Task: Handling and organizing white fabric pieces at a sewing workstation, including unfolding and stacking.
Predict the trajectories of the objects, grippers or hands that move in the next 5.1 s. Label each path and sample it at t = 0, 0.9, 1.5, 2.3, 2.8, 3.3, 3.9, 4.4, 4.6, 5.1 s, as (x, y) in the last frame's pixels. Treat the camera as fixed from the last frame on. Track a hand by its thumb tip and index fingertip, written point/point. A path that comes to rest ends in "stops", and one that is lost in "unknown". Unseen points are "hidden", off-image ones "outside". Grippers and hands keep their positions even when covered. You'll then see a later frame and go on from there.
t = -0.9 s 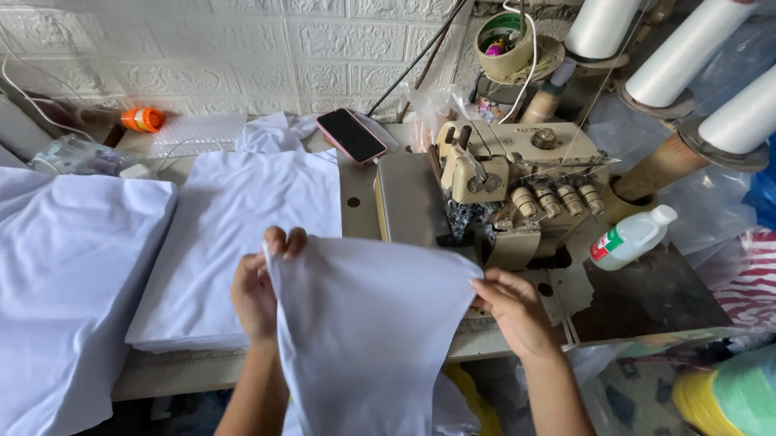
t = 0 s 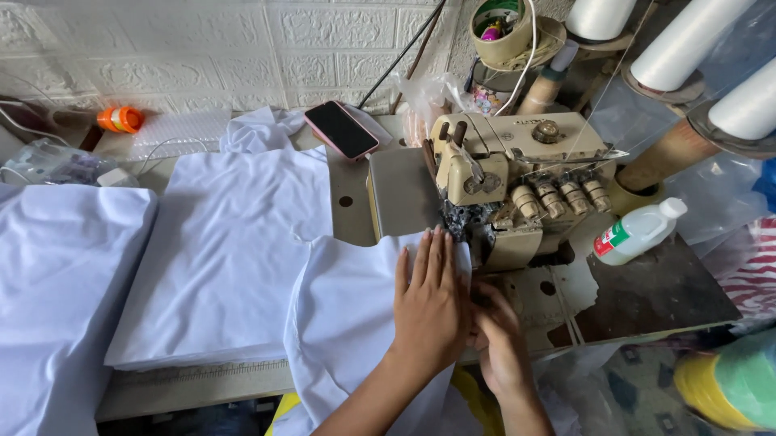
white fabric piece: (370, 321) (429, 341) (447, 345) (404, 225) (454, 333) (506, 384) (425, 364) (429, 347) (423, 356) (421, 301)
left hand: (463, 279)/(448, 236) (398, 362)/(369, 365) (433, 380)/(451, 392) (417, 250)/(419, 244) (440, 411)/(451, 383) outside/(440, 430) (431, 309)/(438, 331) (368, 328)/(376, 330) (351, 258)/(362, 267) (443, 230)/(437, 210)
right hand: (470, 305)/(466, 287) (474, 366)/(472, 358) (490, 380)/(492, 379) (470, 241)/(472, 240) (490, 255)/(480, 262) (563, 315)/(571, 337) (452, 347)/(442, 344) (503, 320)/(492, 305) (505, 365)/(505, 353) (476, 292)/(471, 292)

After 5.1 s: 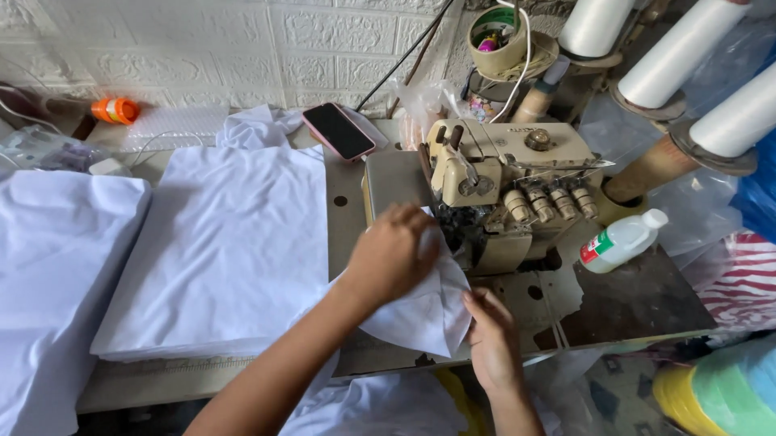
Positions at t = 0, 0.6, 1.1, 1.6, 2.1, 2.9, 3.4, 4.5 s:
white fabric piece: (412, 305) (399, 275) (397, 260) (423, 318) (389, 325) (394, 297) (416, 309) (394, 287)
left hand: (436, 236)/(430, 217) (464, 280)/(437, 199) (425, 280)/(430, 263) (373, 315)/(362, 307) (332, 278)/(339, 290) (312, 277)/(302, 324) (367, 363)/(375, 311) (343, 332)/(323, 349)
right hand: (466, 298)/(461, 298) (463, 290)/(472, 257) (470, 288)/(468, 276) (479, 408)/(449, 390) (473, 427)/(453, 406) (450, 369)/(448, 364) (466, 369)/(462, 342) (451, 335)/(448, 336)

